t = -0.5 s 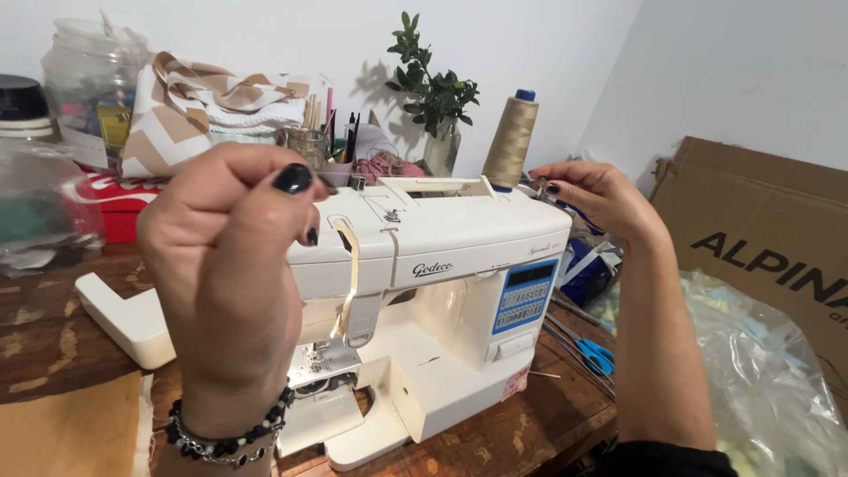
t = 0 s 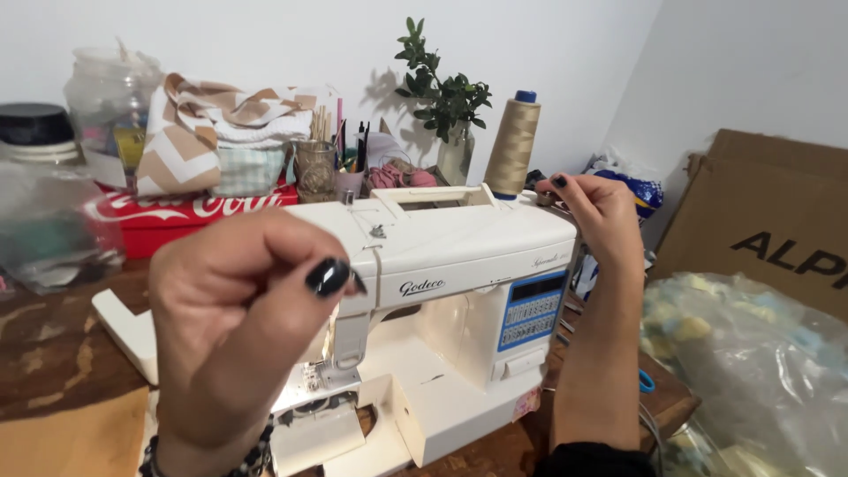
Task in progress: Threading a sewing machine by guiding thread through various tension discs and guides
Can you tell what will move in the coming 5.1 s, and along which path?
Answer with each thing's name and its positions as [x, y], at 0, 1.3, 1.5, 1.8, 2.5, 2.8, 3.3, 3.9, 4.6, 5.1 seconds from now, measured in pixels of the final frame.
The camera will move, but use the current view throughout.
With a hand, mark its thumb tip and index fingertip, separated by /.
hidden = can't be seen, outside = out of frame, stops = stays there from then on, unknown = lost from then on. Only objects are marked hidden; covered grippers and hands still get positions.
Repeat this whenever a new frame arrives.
thin beige sewing thread: [384, 265] [462, 318] [457, 318] [462, 318] [501, 318] [569, 302] [578, 314] [534, 267] [616, 284] [551, 271]
left hand: [330, 270]/[350, 286] [409, 365]/[431, 368] [414, 372]/[428, 378] [432, 363]/[435, 373] [484, 362]/[472, 376] [577, 361]/[597, 359] [606, 386]/[604, 408] [517, 308]/[526, 304] [674, 342]/[701, 326] [530, 315]/[544, 319]
right hand: [558, 176]/[541, 184] [570, 192]/[573, 237] [554, 200]/[549, 234] [555, 220]/[544, 203] [588, 173]/[553, 196] [595, 171]/[555, 193] [595, 170]/[550, 191] [589, 177]/[551, 196] [594, 174]/[541, 188] [600, 175]/[551, 194]

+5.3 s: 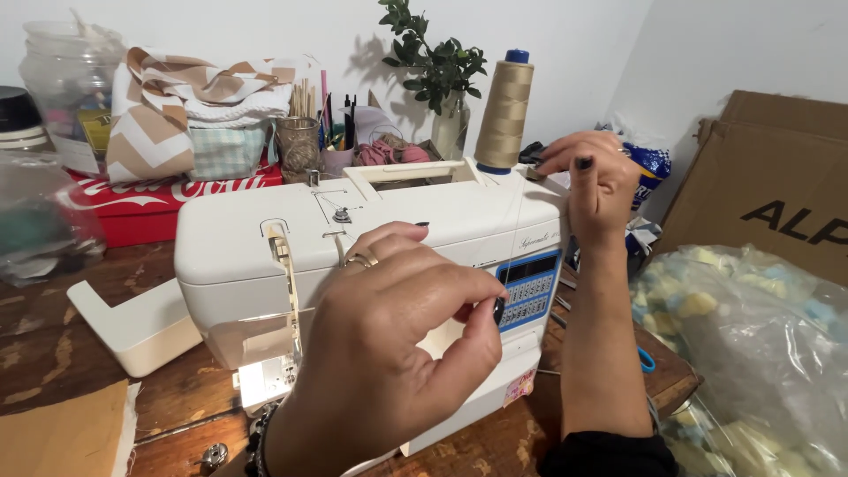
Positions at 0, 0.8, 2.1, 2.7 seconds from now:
thin beige sewing thread: [511, 254] [517, 228] [490, 240] [589, 271]
left hand: [486, 299]/[498, 301] [494, 276]/[516, 265] [457, 280]/[460, 291] [670, 362]/[673, 355]

